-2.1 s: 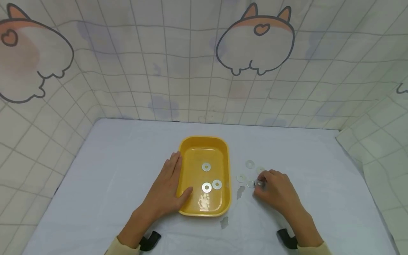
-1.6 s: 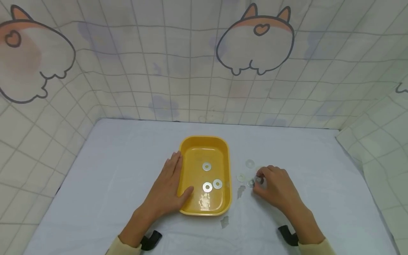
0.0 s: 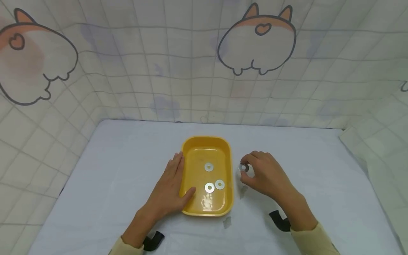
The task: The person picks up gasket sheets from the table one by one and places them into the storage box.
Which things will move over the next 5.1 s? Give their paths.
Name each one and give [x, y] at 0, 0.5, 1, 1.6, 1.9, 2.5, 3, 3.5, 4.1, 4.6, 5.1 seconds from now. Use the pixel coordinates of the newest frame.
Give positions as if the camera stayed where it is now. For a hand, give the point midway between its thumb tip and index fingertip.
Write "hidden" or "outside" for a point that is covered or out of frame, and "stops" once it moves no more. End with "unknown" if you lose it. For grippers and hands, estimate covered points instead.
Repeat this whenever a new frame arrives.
silver metal gasket ring: [242, 167] [234, 164] [230, 166] [223, 163] [221, 163] [218, 163] [218, 173] stops
right hand: [241, 167] [232, 165] [229, 167] [223, 163] [222, 164] [217, 163] [222, 162] [235, 163] [248, 174] [252, 179] [252, 183]

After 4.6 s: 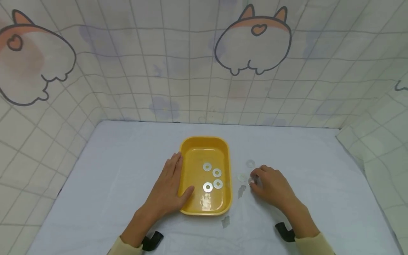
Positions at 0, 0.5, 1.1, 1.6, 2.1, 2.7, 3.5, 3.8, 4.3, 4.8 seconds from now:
silver metal gasket ring: [252, 181] [252, 181] [252, 183] [253, 183] [252, 183] [252, 181] [246, 176] [244, 173] [241, 170] [236, 169]
right hand: [250, 178] [250, 182] [251, 182] [251, 184] [251, 183] [250, 181] [245, 176] [243, 174] [241, 171] [235, 170]

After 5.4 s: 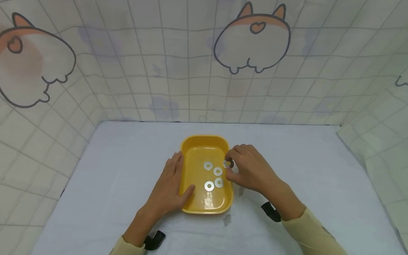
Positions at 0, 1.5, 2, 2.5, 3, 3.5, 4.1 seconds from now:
silver metal gasket ring: [227, 164] [203, 167] [204, 201] stops
right hand: [228, 164] [204, 167] [206, 167] [219, 165] [233, 165] [241, 167] [244, 172]

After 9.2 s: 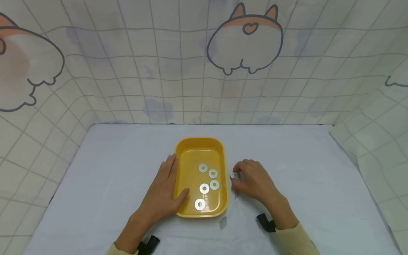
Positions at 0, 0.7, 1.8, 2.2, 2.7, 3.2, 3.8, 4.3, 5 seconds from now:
silver metal gasket ring: [235, 176] [231, 169] [221, 163] [212, 164] [206, 163] [199, 164] [194, 165] [191, 162] [191, 156]
right hand: [233, 174] [230, 168] [221, 163] [212, 164] [208, 163] [200, 164] [195, 165] [194, 164] [221, 161]

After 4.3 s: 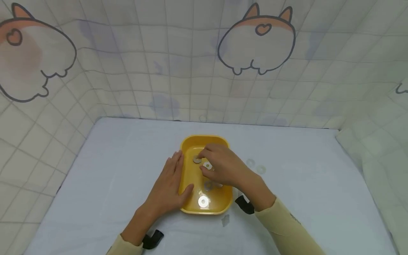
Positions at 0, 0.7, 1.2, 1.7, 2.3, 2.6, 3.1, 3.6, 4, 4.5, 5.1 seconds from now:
right hand: [200, 162] [227, 160] [245, 161] [246, 163] [255, 165] [258, 167] [258, 168] [259, 169] stops

